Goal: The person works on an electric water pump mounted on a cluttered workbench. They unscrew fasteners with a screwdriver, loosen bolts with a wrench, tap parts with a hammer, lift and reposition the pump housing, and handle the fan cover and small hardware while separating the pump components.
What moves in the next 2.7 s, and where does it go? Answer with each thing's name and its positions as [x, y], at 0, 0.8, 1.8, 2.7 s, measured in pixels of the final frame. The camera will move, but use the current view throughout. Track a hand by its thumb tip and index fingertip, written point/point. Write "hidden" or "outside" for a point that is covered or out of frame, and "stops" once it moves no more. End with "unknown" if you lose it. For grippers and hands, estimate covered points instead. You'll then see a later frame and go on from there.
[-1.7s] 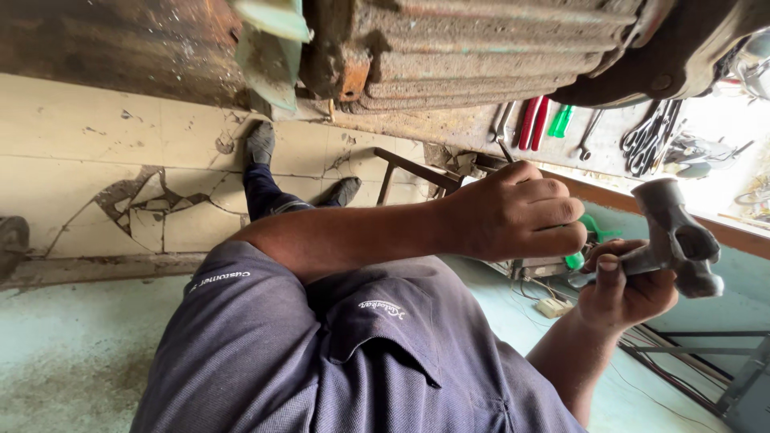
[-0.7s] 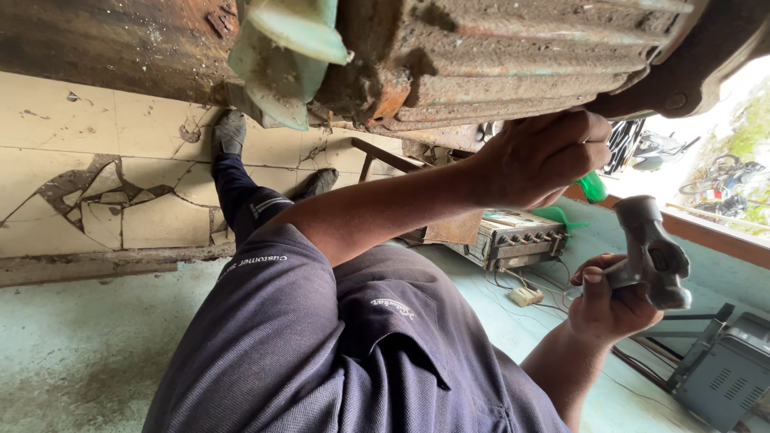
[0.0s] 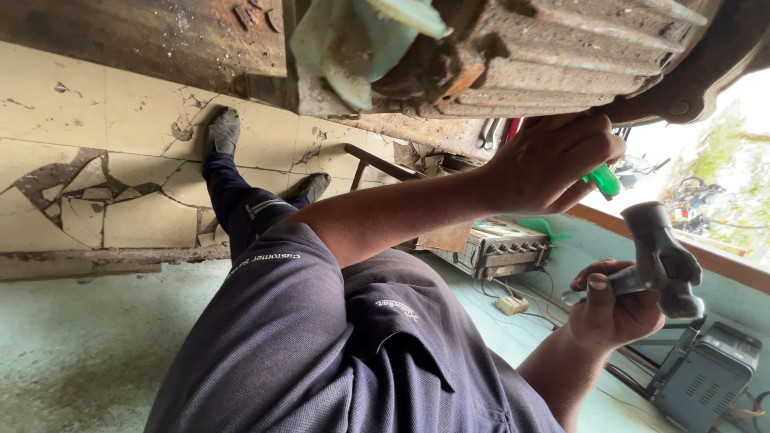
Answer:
metal ball-peen hammer: [645, 272] [600, 249] [556, 225] [551, 227]
green-handled screwdriver with steel shaft: [597, 173] [583, 177] [589, 167] [520, 137]
left hand: [600, 181]/[617, 150] [591, 215]/[587, 201] [635, 195]/[573, 164] [519, 141]/[554, 116]
right hand: [600, 276]/[655, 255] [569, 259]/[584, 250] [540, 243]/[551, 238] [538, 244]/[552, 234]

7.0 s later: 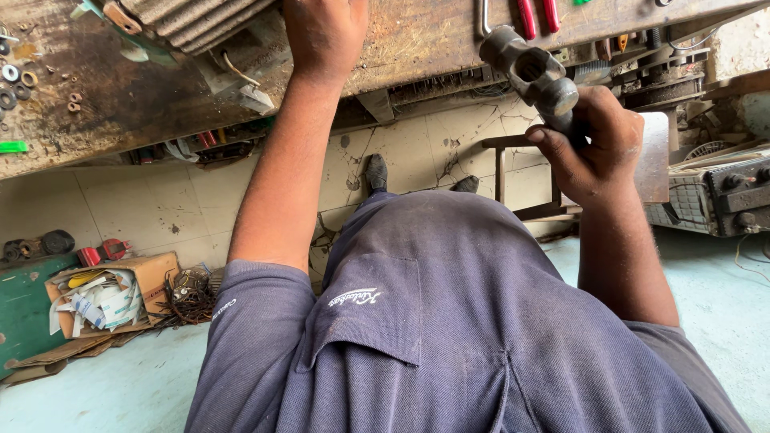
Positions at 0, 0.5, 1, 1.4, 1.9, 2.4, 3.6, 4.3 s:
metal ball-peen hammer: [547, 99] [545, 92] [531, 79] [531, 78] [534, 80] [533, 81] [527, 74] [534, 75]
right hand: [530, 127]/[558, 101] [527, 121]/[557, 101] [511, 110]/[541, 87] [511, 108]/[543, 87] [514, 108]/[547, 87] [512, 109]/[544, 89] [508, 103]/[536, 82] [516, 101]/[546, 81]

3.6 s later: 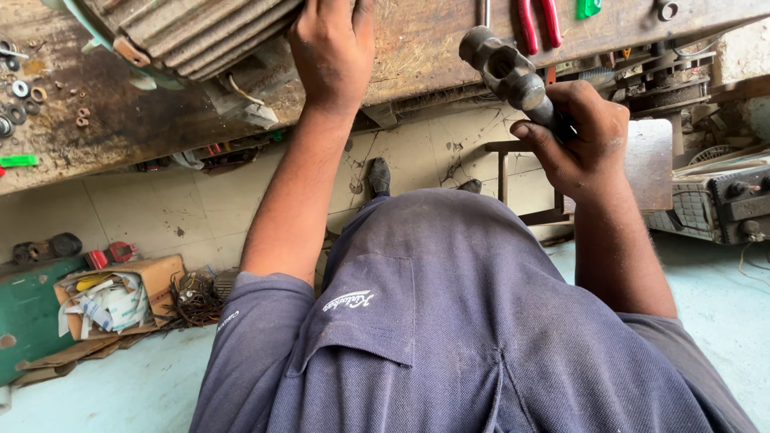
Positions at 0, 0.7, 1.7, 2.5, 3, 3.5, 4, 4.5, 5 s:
metal ball-peen hammer: [531, 96] [537, 97] [540, 83] [533, 18] [475, 119] [437, 133] [584, 73] outside outside
green-handled screwdriver with steel shaft: hidden hidden hidden [428, 85] [293, 243] [296, 251] [409, 168] [450, 143] [444, 130]
left hand: outside outside outside [410, 83]/[398, 52] [317, 217]/[304, 209] [314, 228]/[301, 218] [416, 172]/[406, 159] [460, 153]/[441, 141] [445, 143]/[434, 129]
right hand: [512, 124]/[540, 104] [520, 123]/[549, 103] [527, 114]/[552, 85] [537, 68]/[561, 22] [479, 149]/[490, 112] [442, 161]/[451, 123] [575, 97]/[592, 73] outside [470, 143]/[452, 95]

